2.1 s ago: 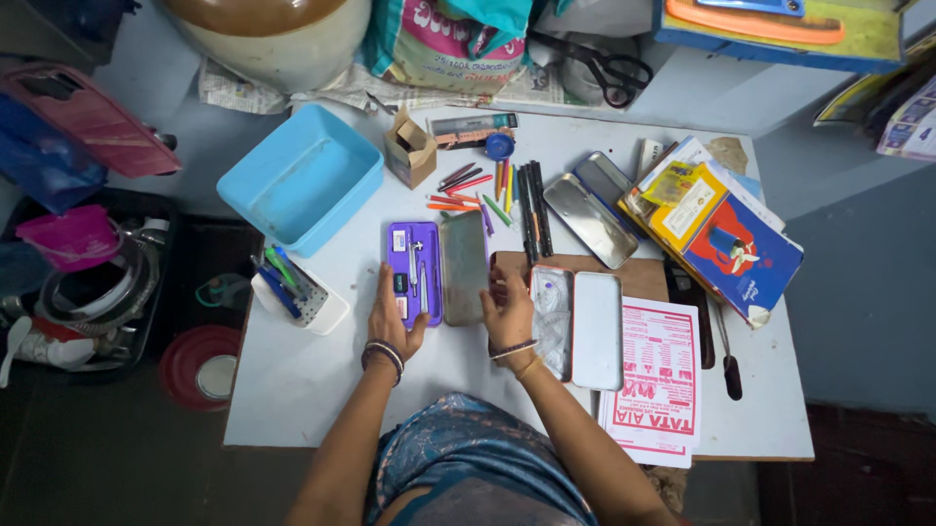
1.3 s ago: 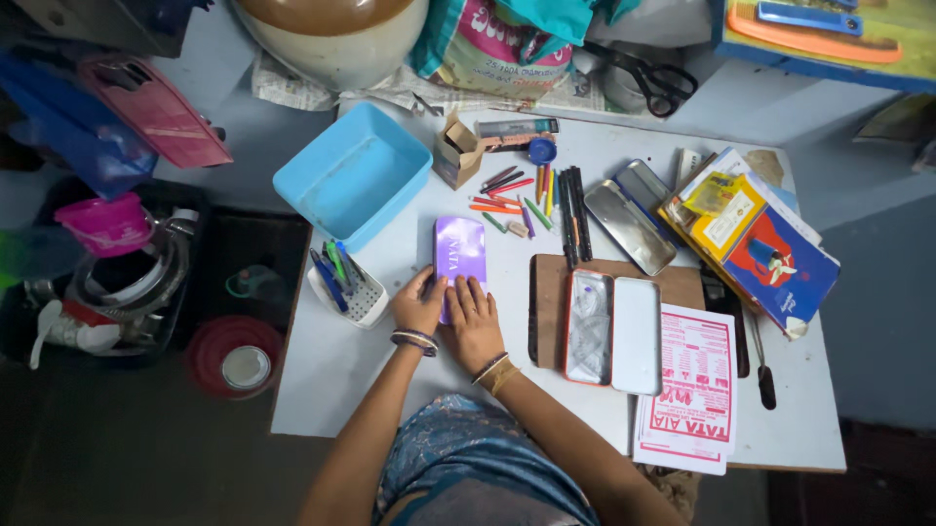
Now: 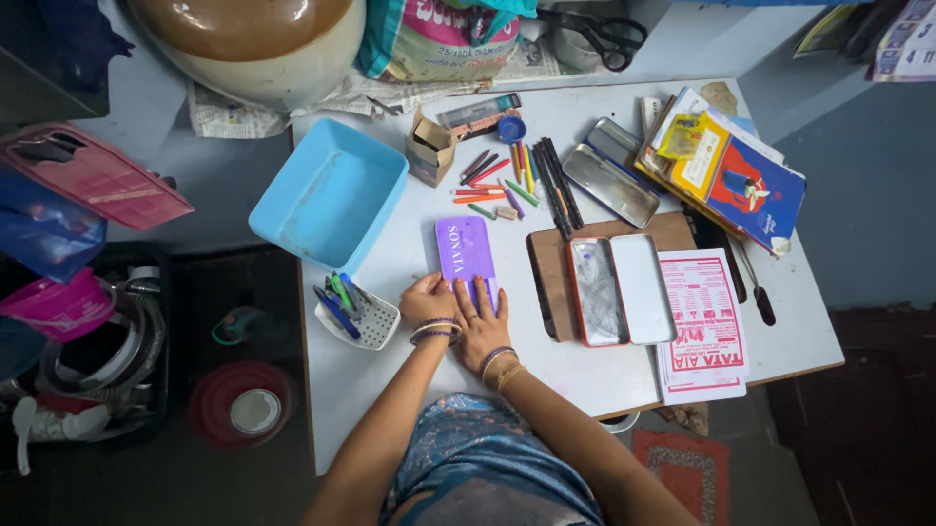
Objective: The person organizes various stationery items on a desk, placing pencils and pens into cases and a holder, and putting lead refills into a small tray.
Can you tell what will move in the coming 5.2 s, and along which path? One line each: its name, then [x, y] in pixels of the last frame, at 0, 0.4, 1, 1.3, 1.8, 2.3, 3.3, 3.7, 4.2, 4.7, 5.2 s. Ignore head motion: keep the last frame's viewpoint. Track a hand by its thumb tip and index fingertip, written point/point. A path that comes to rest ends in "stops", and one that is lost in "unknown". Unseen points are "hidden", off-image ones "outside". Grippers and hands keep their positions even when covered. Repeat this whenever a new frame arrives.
purple Sonata geometry box: [467, 264] [466, 264] [478, 275] [479, 280] [480, 281] [482, 279] [475, 289] [476, 293] [472, 290] [477, 283] [475, 282]
left hand: [445, 280]/[439, 273] [445, 280]/[437, 277] [463, 294]/[454, 295] [466, 288]/[459, 294] [466, 290]/[463, 301] [467, 293]/[456, 290] [458, 311]/[442, 292] [465, 298]/[447, 282] [462, 267]/[422, 244] [326, 246]/[293, 236] [296, 235]/[261, 241]
right hand: [457, 334]/[452, 293] [454, 334]/[448, 297] [471, 323]/[499, 279] [471, 333]/[499, 287] [474, 337]/[497, 292] [470, 324]/[505, 282] [459, 334]/[493, 298] [470, 325]/[498, 289] [479, 286]/[478, 268] [438, 292]/[436, 245] [381, 307]/[396, 285]

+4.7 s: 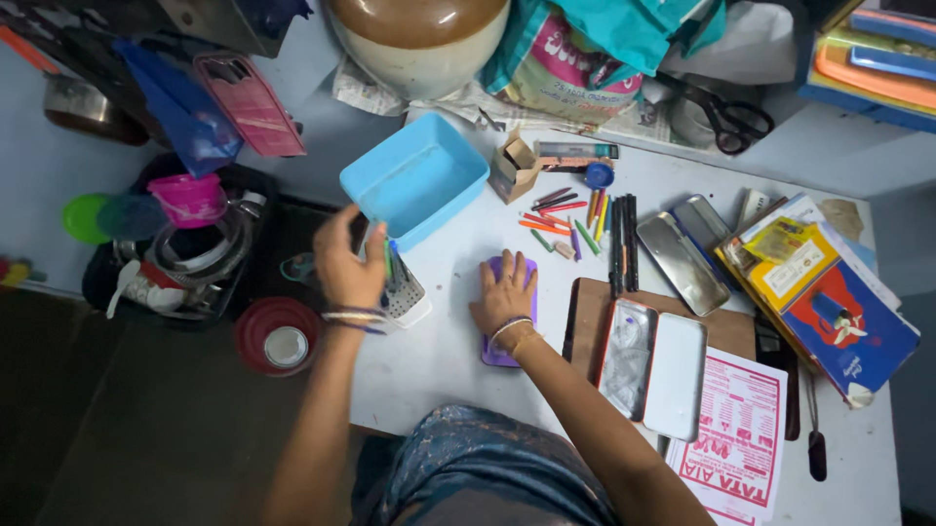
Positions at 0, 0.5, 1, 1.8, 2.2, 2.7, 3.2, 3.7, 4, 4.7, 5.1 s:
white perforated pen holder with pens: [401, 292] [401, 292] [445, 282] [661, 164] [659, 159] stops
light blue plastic tray: [414, 178] [415, 182] [408, 187] [412, 227] [421, 233] [427, 233] [434, 239] [443, 240] [424, 224] [422, 225] [411, 236]
left hand: [382, 227]/[358, 209] [368, 213]/[338, 209] [377, 228]/[360, 214] [392, 282]/[359, 268] [403, 288]/[368, 276] [420, 293]/[360, 277] [392, 280]/[367, 274] [397, 287]/[383, 302] [330, 260]/[334, 251] stops
right hand: [471, 307]/[484, 263] [412, 299]/[433, 286] [484, 291]/[480, 291] [685, 169]/[674, 180] [687, 159]/[678, 162] [682, 201]/[686, 195] [495, 340]/[502, 319] [446, 315]/[466, 288] [449, 282]/[452, 291] [454, 287]/[433, 300] [415, 312]/[434, 305]

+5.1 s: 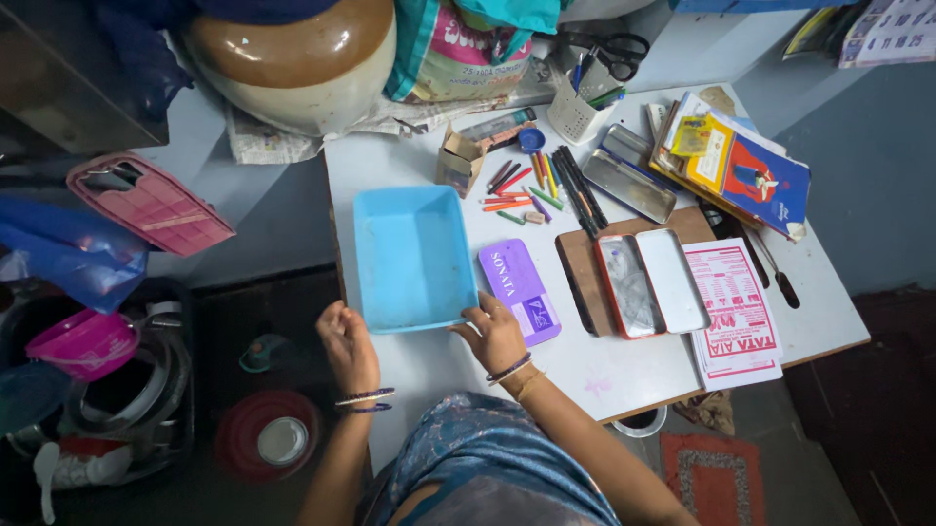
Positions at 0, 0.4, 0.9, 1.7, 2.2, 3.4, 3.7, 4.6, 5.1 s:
black pencil: hidden hidden hidden hidden hidden [564, 187] [568, 196] [563, 228] [565, 220]
left hand: [350, 312]/[344, 303] [403, 318]/[375, 310] [444, 311]/[396, 299] [587, 261]/[570, 248] [575, 254]/[568, 240] [573, 266]/[570, 243] [576, 262]/[566, 237] [566, 278]/[561, 267] [570, 280]/[559, 272]
right hand: [451, 327]/[466, 313] [469, 328]/[482, 312] [519, 312]/[526, 280] [617, 245]/[619, 237] [585, 228]/[587, 226] [578, 219]/[585, 222] [585, 230]/[579, 238] [567, 242]/[563, 241] [570, 230]/[562, 232]

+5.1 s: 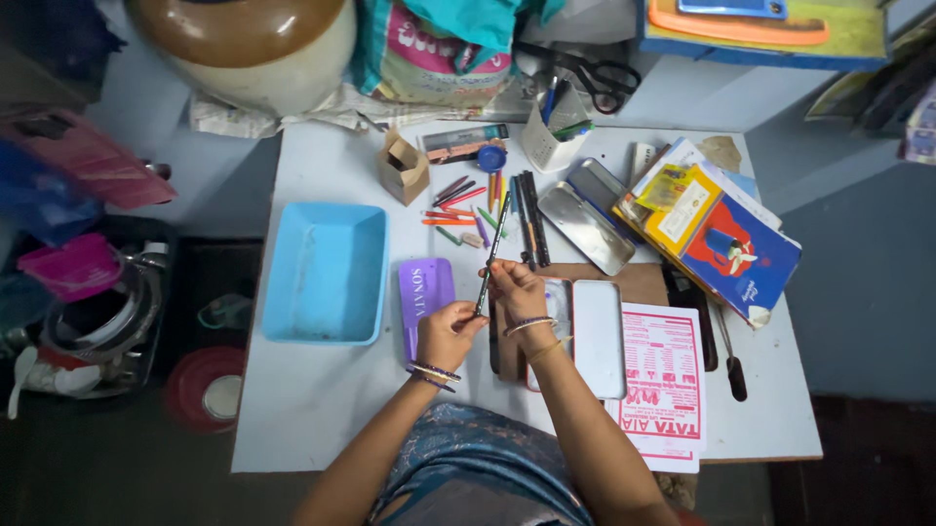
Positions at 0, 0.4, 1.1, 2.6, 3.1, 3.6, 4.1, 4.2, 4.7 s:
black pencil: [493, 254] [464, 259] [368, 267] [322, 262] [318, 264] [308, 269] [299, 285] stops
left hand: [484, 319]/[476, 307] [463, 323]/[451, 308] [371, 328]/[356, 314] [308, 312]/[279, 278] [309, 312]/[276, 280] [307, 312]/[280, 282] [334, 312]/[315, 281] [350, 312]/[333, 280] [423, 313]/[413, 276]
right hand: [496, 265]/[489, 265] [468, 268]/[465, 267] [383, 265]/[381, 266] [325, 273]/[333, 275] [323, 273]/[331, 275] [322, 271]/[328, 273] [344, 277]/[347, 276] [352, 281]/[353, 280] [428, 283]/[424, 281]

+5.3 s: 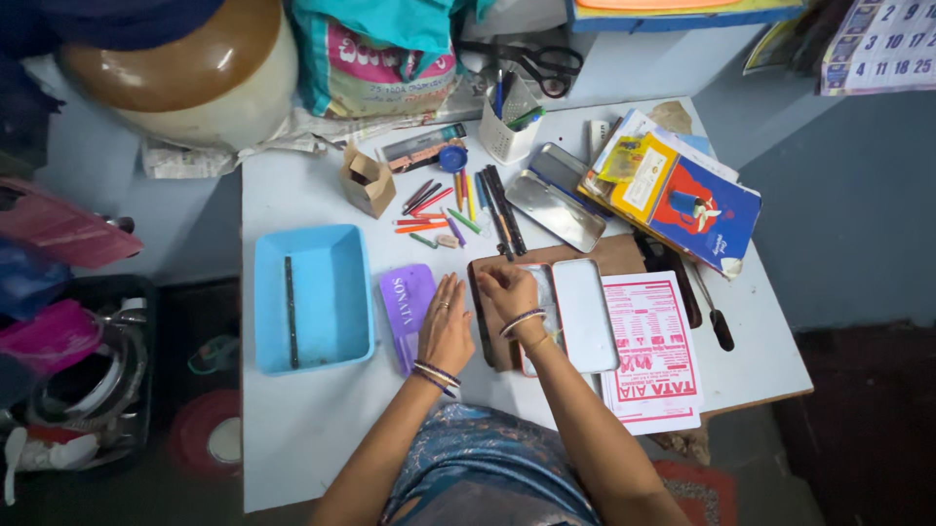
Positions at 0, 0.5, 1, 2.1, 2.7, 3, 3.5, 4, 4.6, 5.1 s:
black pencil: hidden [494, 216] [495, 216] [491, 220] [477, 237] [475, 247] [488, 259] [483, 264] [425, 278] [360, 296]
left hand: [466, 316]/[459, 282] [492, 305]/[489, 277] [491, 270]/[487, 250] [488, 256]/[482, 248] [479, 266]/[472, 255] [478, 277]/[473, 267] [487, 298]/[478, 287] [487, 325]/[477, 299] [440, 345]/[430, 317] [377, 359]/[362, 339]
right hand: [481, 276]/[484, 274] [513, 264]/[515, 259] [500, 252]/[507, 254] [502, 255]/[505, 257] [491, 271]/[489, 267] [493, 270]/[495, 268] [487, 272]/[489, 271] [485, 271]/[486, 265] [436, 284]/[438, 276] [377, 292]/[380, 286]

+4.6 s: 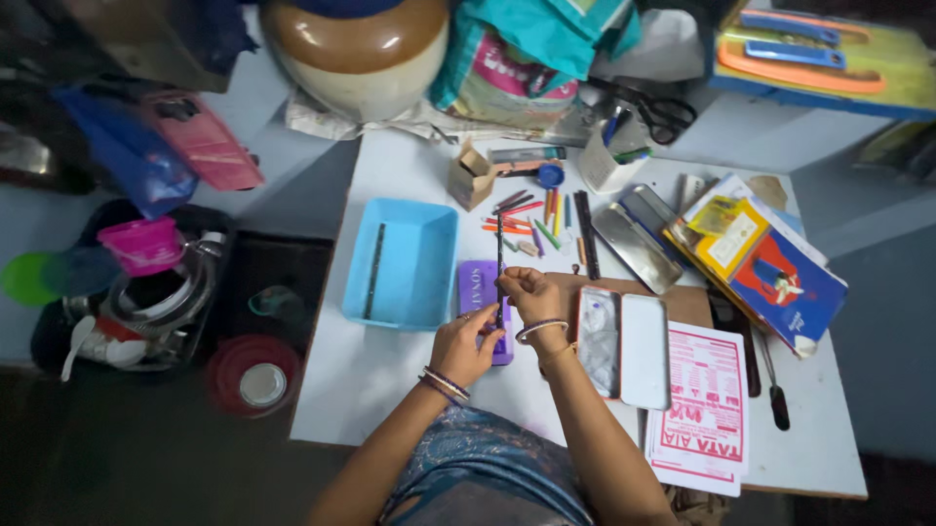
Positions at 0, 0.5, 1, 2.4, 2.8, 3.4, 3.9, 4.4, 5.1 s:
black pencil: [500, 269] [438, 271] [415, 270] [385, 253] [382, 253] [380, 254] [370, 260] stops
left hand: [500, 334]/[497, 306] [441, 331]/[432, 310] [415, 327]/[401, 304] [367, 279]/[356, 253] [366, 277]/[356, 254] [367, 279]/[357, 253] [364, 282]/[354, 258] [366, 281]/[356, 259] [512, 275]/[507, 241]
right hand: [504, 279]/[506, 273] [449, 273]/[452, 269] [420, 270]/[426, 265] [390, 276]/[391, 263] [390, 276]/[387, 263] [389, 279]/[386, 261] [392, 255]/[394, 240] [512, 248]/[518, 237] [556, 275]/[565, 264]

